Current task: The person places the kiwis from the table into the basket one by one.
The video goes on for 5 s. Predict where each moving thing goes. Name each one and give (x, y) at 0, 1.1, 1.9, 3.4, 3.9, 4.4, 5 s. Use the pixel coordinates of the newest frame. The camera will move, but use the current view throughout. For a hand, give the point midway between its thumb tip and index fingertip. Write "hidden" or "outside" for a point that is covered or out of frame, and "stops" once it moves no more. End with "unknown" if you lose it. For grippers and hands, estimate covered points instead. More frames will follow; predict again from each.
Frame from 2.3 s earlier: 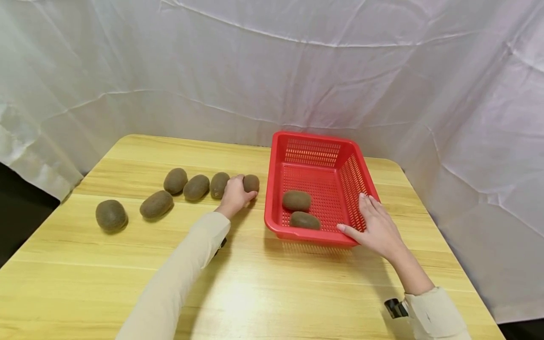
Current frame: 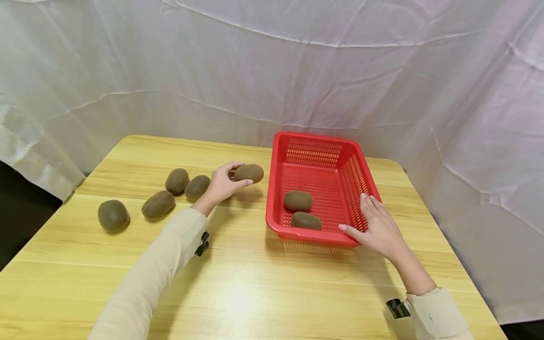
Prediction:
brown kiwi: (249, 174) (251, 167) (265, 159) (296, 171) (298, 178) stops
left hand: (250, 172) (251, 165) (266, 157) (301, 170) (303, 178) (301, 180) (296, 181)

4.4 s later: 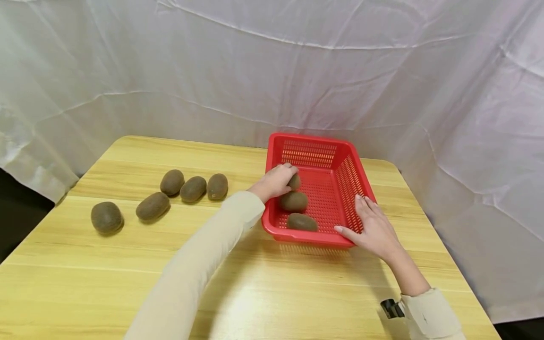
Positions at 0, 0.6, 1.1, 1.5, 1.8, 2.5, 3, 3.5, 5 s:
brown kiwi: (293, 180) (291, 179) (290, 173) (286, 170) stops
left hand: (297, 181) (292, 182) (296, 174) (285, 171) (280, 171) (268, 168) (256, 170) (245, 172) (226, 183)

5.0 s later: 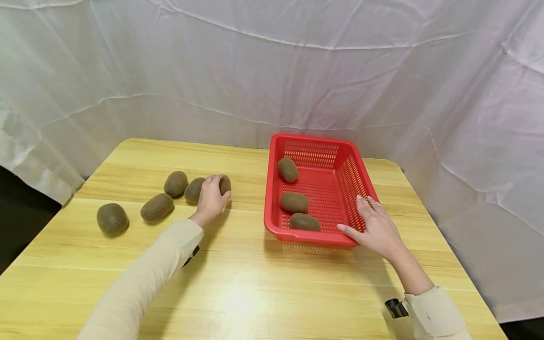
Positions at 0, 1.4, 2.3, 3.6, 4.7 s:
brown kiwi: (223, 185) (230, 186) (232, 188) (234, 185) (236, 174)
left hand: (229, 183) (231, 187) (233, 188) (233, 185) (236, 173)

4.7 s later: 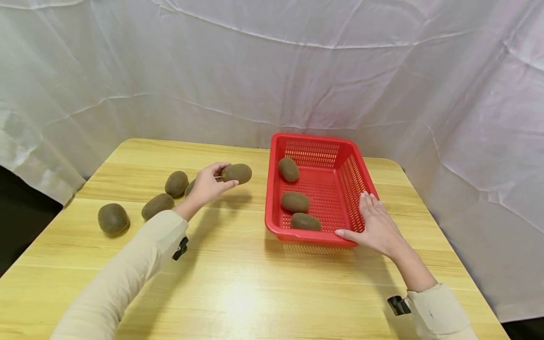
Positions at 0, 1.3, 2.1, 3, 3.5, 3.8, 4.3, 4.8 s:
brown kiwi: (236, 174) (256, 167) (278, 170) (303, 185) (309, 193) (314, 202) (318, 201) (320, 201)
left hand: (236, 173) (255, 166) (277, 169) (302, 183) (311, 190) (318, 196) (322, 196) (324, 196)

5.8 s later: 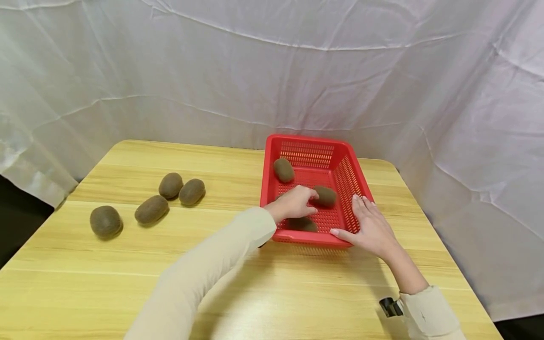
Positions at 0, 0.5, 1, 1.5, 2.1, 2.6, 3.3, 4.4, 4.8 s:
brown kiwi: (324, 196) (318, 183) stops
left hand: (319, 204) (307, 190) (296, 185) (290, 183) (286, 187) (278, 190) (257, 193) (218, 193) (204, 189)

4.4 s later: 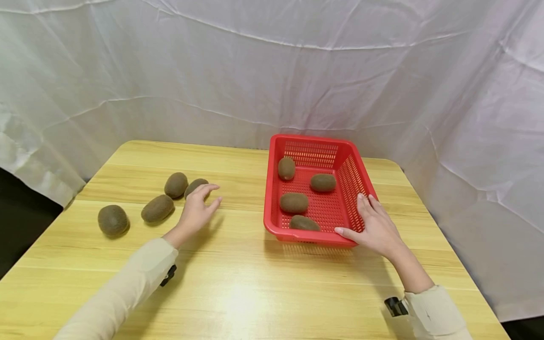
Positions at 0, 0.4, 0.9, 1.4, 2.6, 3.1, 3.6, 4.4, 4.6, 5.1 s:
brown kiwi: (196, 187) (199, 190) (197, 190) (198, 190) (198, 190) (198, 191) (202, 190) (210, 187) (211, 186) (221, 186)
left hand: (222, 193) (209, 189) (199, 190) (199, 192) (196, 190) (197, 192) (201, 190) (208, 188) (209, 188) (219, 188)

